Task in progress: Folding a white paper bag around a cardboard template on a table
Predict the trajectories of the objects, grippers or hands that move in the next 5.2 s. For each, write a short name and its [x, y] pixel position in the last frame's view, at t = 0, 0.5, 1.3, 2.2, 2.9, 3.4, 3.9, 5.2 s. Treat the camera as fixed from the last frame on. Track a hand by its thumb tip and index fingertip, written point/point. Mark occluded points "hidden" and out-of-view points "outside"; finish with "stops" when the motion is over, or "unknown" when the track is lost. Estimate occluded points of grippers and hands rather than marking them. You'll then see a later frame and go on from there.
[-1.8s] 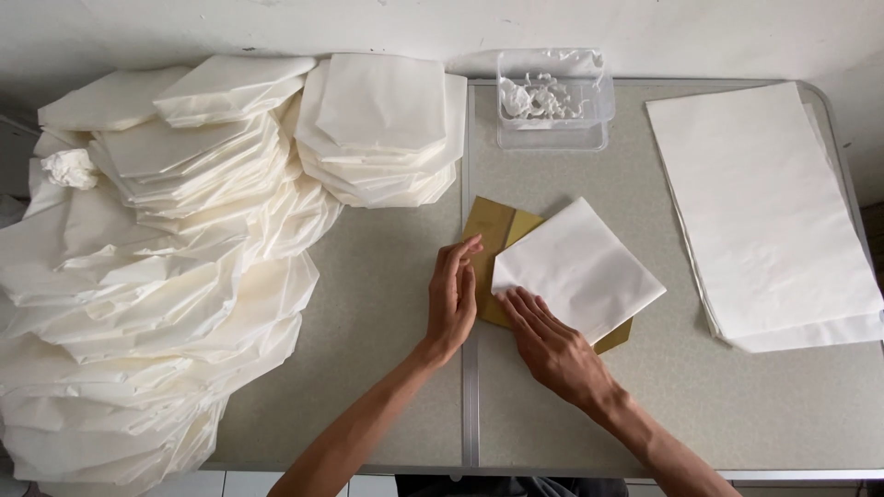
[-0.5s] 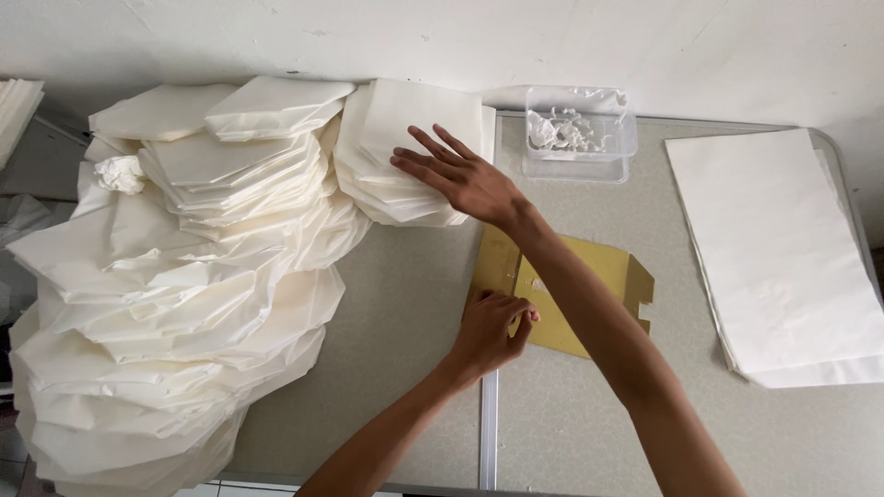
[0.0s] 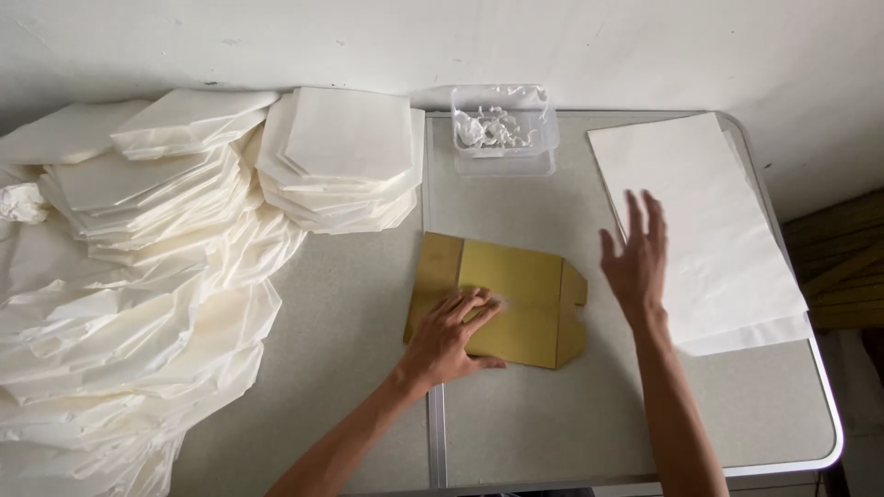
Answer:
yellow-brown cardboard template: [497, 301] [491, 296] [442, 278] [497, 271] [512, 263] [507, 257] [504, 254] [500, 259]
white paper sheet: [695, 228] [703, 230] [551, 282] [512, 314] [511, 297] stops
left hand: [506, 369]/[500, 307] [465, 325]/[475, 294] [302, 268]/[324, 300] [430, 254]/[424, 226] [467, 256]/[451, 229] [452, 255]/[451, 234] [451, 259]/[446, 227] [447, 260]/[447, 229]
right hand: [604, 230]/[629, 190] [652, 233]/[655, 209] [520, 305]/[509, 301] [539, 271]/[563, 227] [562, 255]/[562, 224] [552, 264]/[549, 233] [551, 260]/[545, 233] [541, 268]/[577, 218]

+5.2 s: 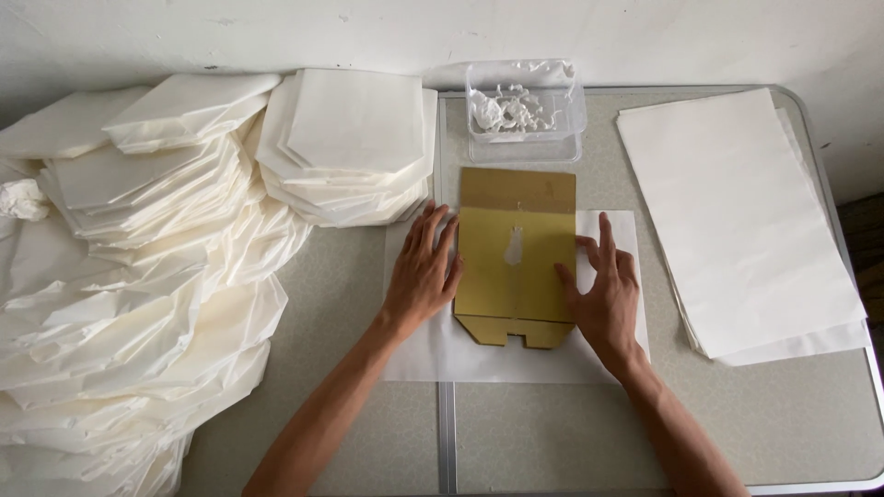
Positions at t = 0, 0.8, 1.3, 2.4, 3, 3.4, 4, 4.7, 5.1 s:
left hand: [457, 257]/[458, 222] [466, 264]/[457, 219] [477, 263]/[457, 234] [468, 258]/[457, 232] [467, 258]/[456, 234] [467, 256]/[456, 232] [491, 285]/[457, 228] [491, 295]/[456, 230] [478, 332]/[459, 230]
right hand: [560, 267]/[603, 215] [557, 263]/[599, 207] [568, 258]/[590, 213] [572, 260]/[588, 215] [623, 252]/[666, 207] [611, 280]/[678, 189] [525, 257]/[533, 187] [512, 283]/[510, 236] [510, 282]/[512, 235]

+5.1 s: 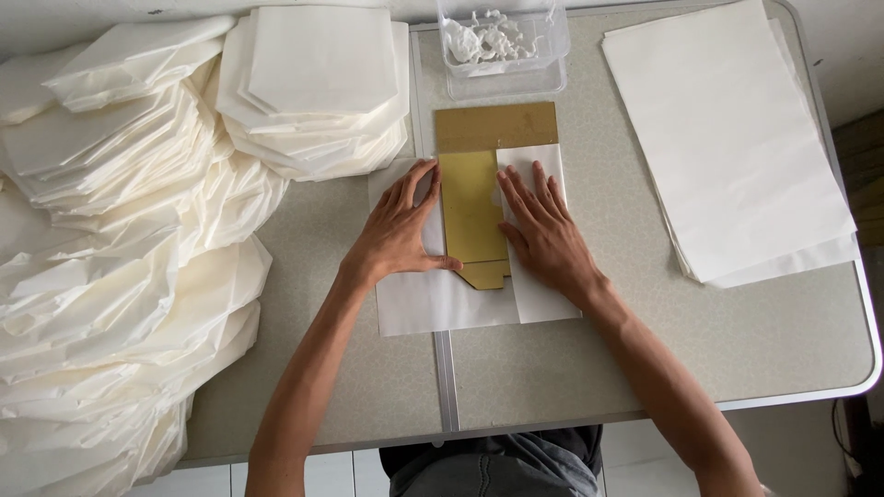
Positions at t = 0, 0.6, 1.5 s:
left hand: [468, 276]/[441, 175] [471, 276]/[443, 172] [528, 311]/[525, 215]
right hand: [497, 224]/[496, 174] [488, 240]/[505, 179] [553, 303]/[574, 198]

